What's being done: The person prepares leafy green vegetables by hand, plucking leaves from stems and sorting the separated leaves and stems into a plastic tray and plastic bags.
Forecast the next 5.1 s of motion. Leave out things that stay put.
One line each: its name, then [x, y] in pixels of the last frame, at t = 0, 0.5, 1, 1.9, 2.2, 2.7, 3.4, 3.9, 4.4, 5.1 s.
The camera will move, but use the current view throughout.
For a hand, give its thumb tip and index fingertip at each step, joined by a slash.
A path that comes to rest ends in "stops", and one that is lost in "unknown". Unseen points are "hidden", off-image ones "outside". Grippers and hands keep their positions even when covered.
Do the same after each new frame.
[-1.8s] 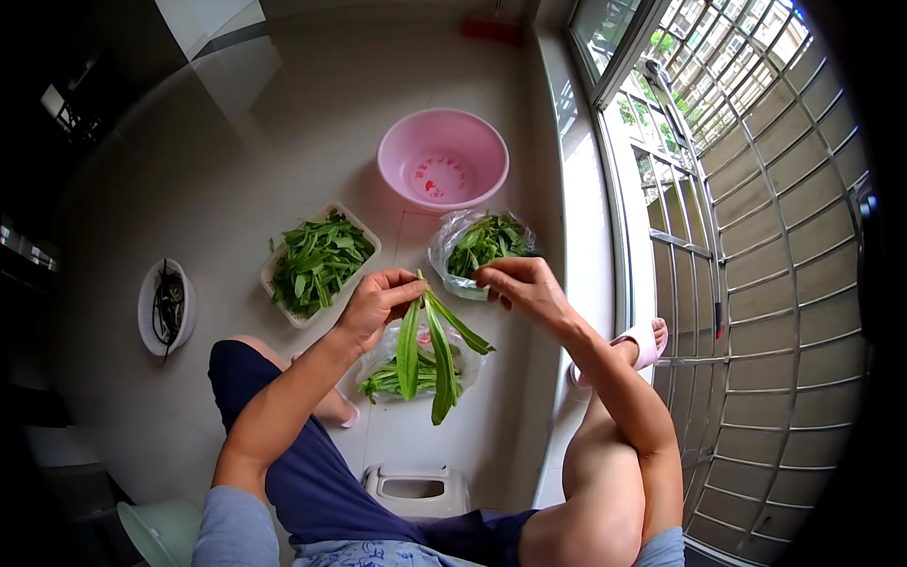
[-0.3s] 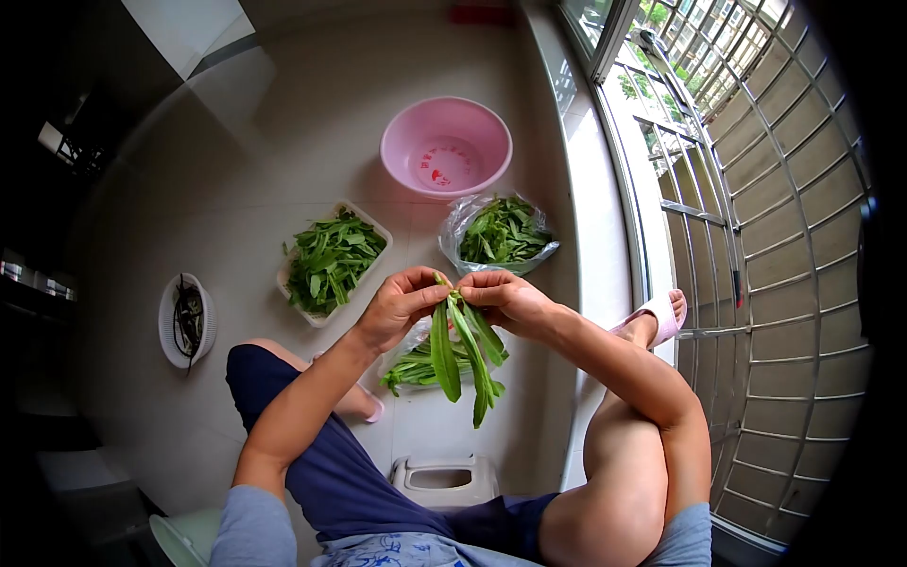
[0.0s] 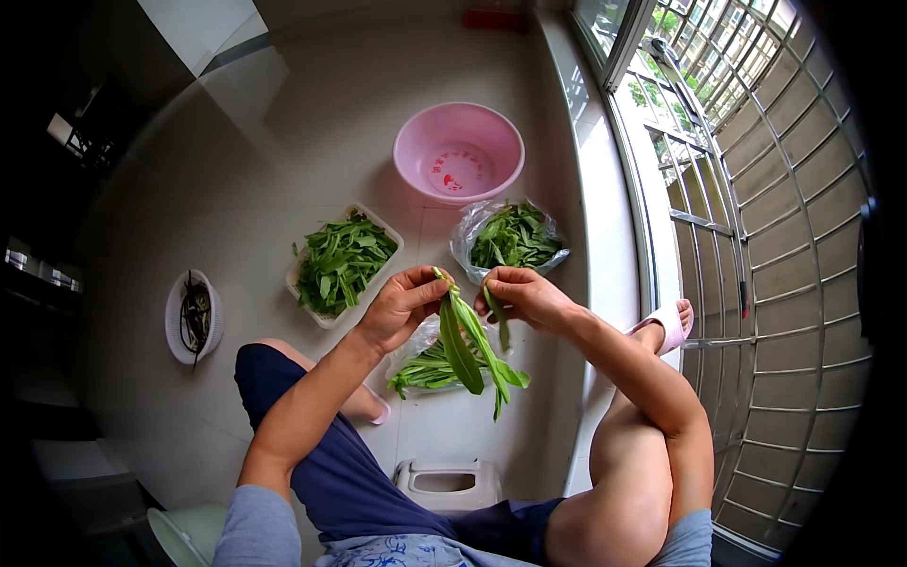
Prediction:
leafy green stalk with several long leaves: [466, 340] [489, 348] [510, 345] [482, 361] [489, 357] [489, 356] [491, 352] [496, 345] [495, 341] [512, 341]
left hand: [440, 285]/[445, 281] [449, 290]/[460, 291] [460, 300]/[467, 298] [448, 295]/[452, 293] [449, 295]/[450, 296] [459, 308]/[456, 307] [458, 317]/[456, 310] [455, 305]/[453, 301] [455, 303]/[450, 297] [466, 315]/[458, 304]
right hand: [488, 279]/[485, 294] [468, 302]/[459, 310] [479, 304]/[469, 314] [493, 289]/[496, 302] [475, 299]/[485, 307] [467, 321]/[475, 331] [470, 319]/[463, 330] [475, 302]/[475, 315] [472, 321]/[468, 325] [477, 315]/[478, 321]

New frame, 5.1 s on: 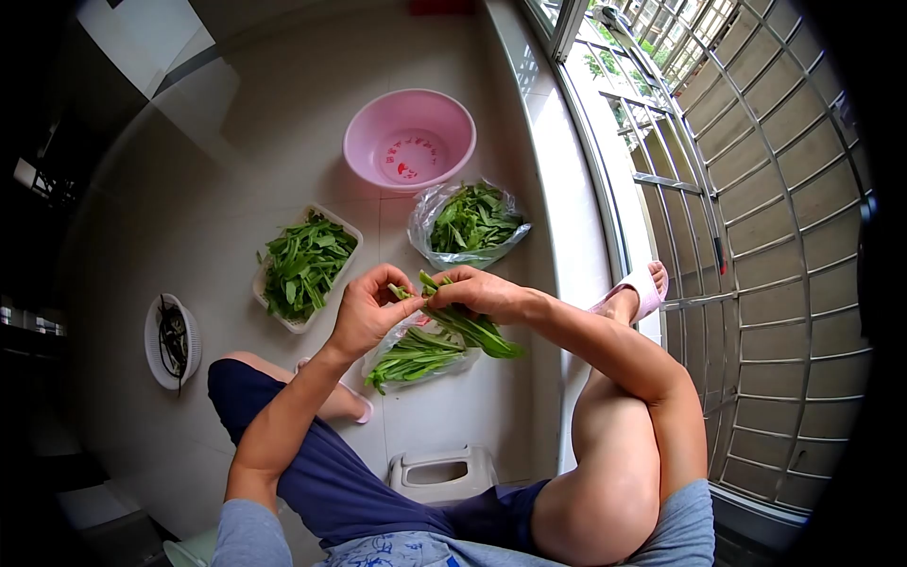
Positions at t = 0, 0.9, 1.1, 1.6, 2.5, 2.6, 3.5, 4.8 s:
leafy green stalk with several long leaves: [472, 325] [487, 295] [476, 305] [470, 327] [567, 196] [570, 193] [517, 245] [523, 257]
left hand: [420, 303]/[411, 293] [409, 295]/[402, 291] [405, 289]/[395, 283] [418, 294]/[409, 285] [456, 233]/[458, 233] [457, 220]/[453, 227] [527, 282]/[531, 264] [395, 423]/[401, 415]
right hand: [432, 302]/[434, 308] [453, 249]/[456, 262] [437, 272]/[435, 279] [429, 303]/[436, 308] [596, 163]/[585, 166] [600, 163]/[588, 164] [545, 197]/[510, 205] [500, 187]/[497, 198]

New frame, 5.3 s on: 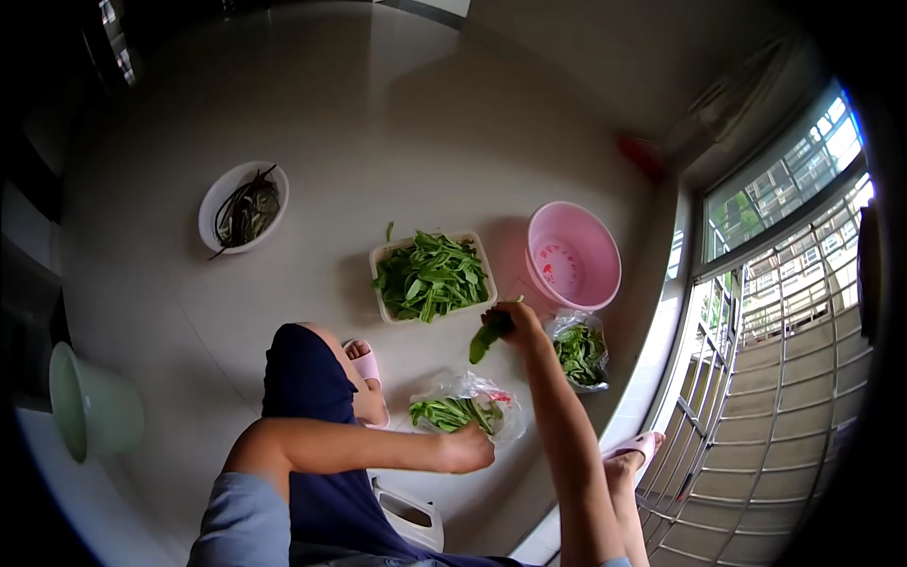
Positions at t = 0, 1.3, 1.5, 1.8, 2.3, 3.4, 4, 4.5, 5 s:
small green leaf scrap: [390, 230] [390, 230] [390, 230] [390, 230] [390, 230] [390, 230] [390, 230] [377, 216] hidden
left hand: [475, 457]/[471, 456] [463, 491]/[471, 477] [452, 469]/[453, 452] [419, 440]/[416, 424] [414, 344]/[419, 321] [313, 310]/[313, 304] [344, 285]/[345, 279] [327, 293]/[329, 290] [374, 301]/[369, 296]
right hand: [496, 304]/[494, 303] [464, 487]/[459, 482] [461, 487]/[459, 486] [467, 475]/[467, 472] [599, 373]/[601, 369] [382, 233]/[386, 233] [405, 221]/[400, 218] [389, 223]/[390, 221] [431, 243]/[433, 233]

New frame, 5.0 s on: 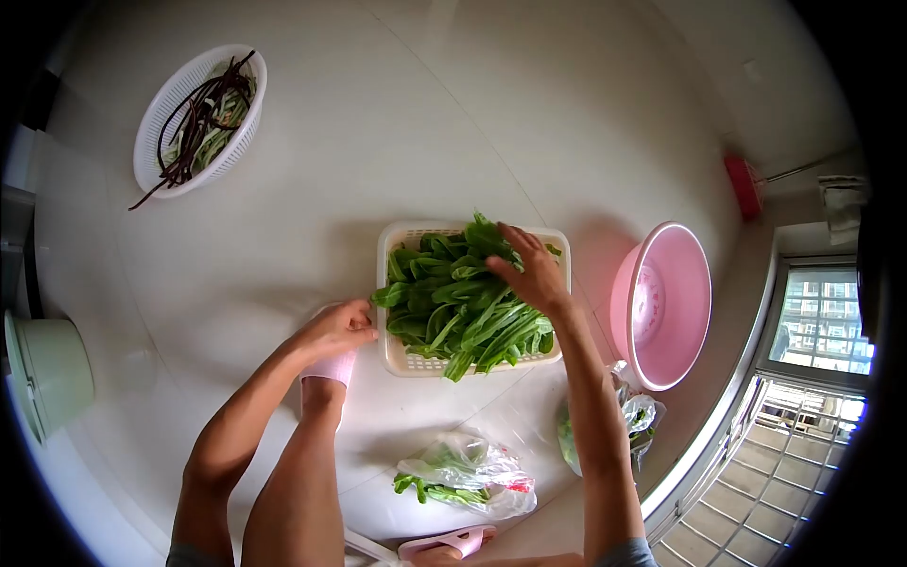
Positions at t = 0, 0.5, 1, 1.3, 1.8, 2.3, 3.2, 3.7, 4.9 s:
single long green leaf: hidden hidden hidden hidden hidden hidden [471, 481] outside outside
left hand: [372, 331]/[368, 310] [385, 333]/[380, 322] [386, 328]/[380, 313] [386, 333]/[379, 316] [372, 329]/[370, 310] [291, 359]/[297, 325] outside outside outside
right hand: [499, 254]/[506, 229] [483, 267]/[496, 246] [498, 330]/[506, 269] [454, 315]/[461, 260] [451, 319]/[462, 256] [597, 430]/[596, 420] [497, 496]/[491, 492] outside outside

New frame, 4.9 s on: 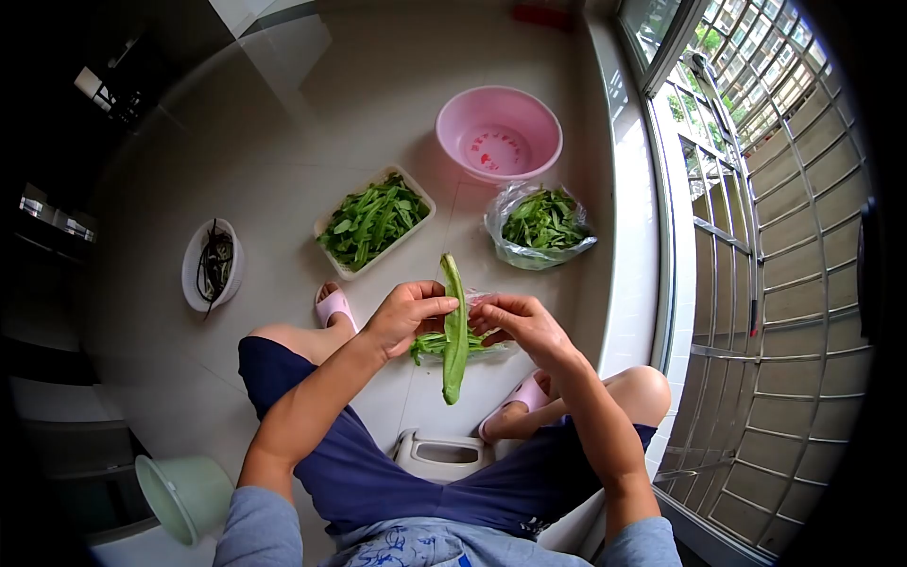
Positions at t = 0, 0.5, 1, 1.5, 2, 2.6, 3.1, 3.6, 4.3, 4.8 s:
single long green leaf: [455, 329] [461, 314] [460, 324] [430, 292] [422, 280] [418, 323] [425, 325] [452, 315] [575, 286] [652, 255]
left hand: [454, 301]/[461, 301] [442, 292]/[453, 288] [454, 301]/[458, 295] [419, 269]/[416, 266] [410, 264]/[406, 258] [403, 339]/[407, 329] [413, 342]/[421, 336] [452, 327]/[454, 317] [477, 278]/[475, 265] [547, 233]/[534, 241]
right hand: [485, 309]/[473, 314] [473, 317]/[473, 310] [474, 320]/[469, 316] [474, 326]/[464, 326] [479, 307]/[470, 313] [493, 328]/[478, 309] [485, 325]/[478, 313] [473, 323]/[469, 314] [604, 265]/[597, 261] [683, 253]/[679, 246]

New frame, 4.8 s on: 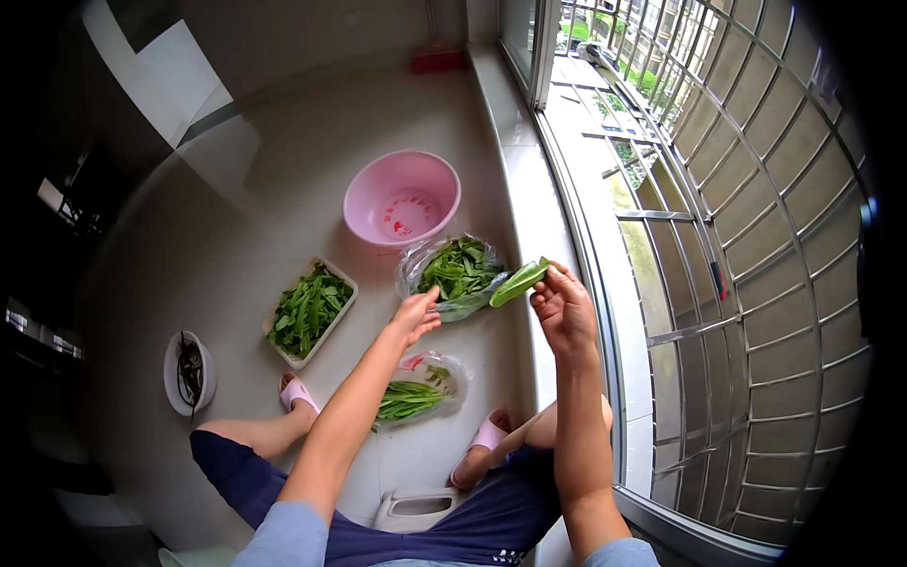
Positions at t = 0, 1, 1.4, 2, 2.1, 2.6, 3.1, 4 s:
single long green leaf: [519, 282] [486, 382] [451, 360] [415, 350] [410, 339] [317, 327] hidden hidden
left hand: [437, 288]/[434, 297] [459, 416]/[474, 413] [430, 398]/[439, 394] [422, 434]/[427, 427] [403, 443]/[406, 437] [311, 411]/[314, 412] [273, 384]/[276, 386] [272, 336]/[270, 324]
right hand: [554, 268]/[551, 262] [541, 352]/[517, 345] [479, 381]/[453, 353] [413, 370]/[412, 374] [413, 360]/[413, 359] [321, 331]/[326, 334] [290, 367]/[292, 367] [473, 269]/[474, 261]

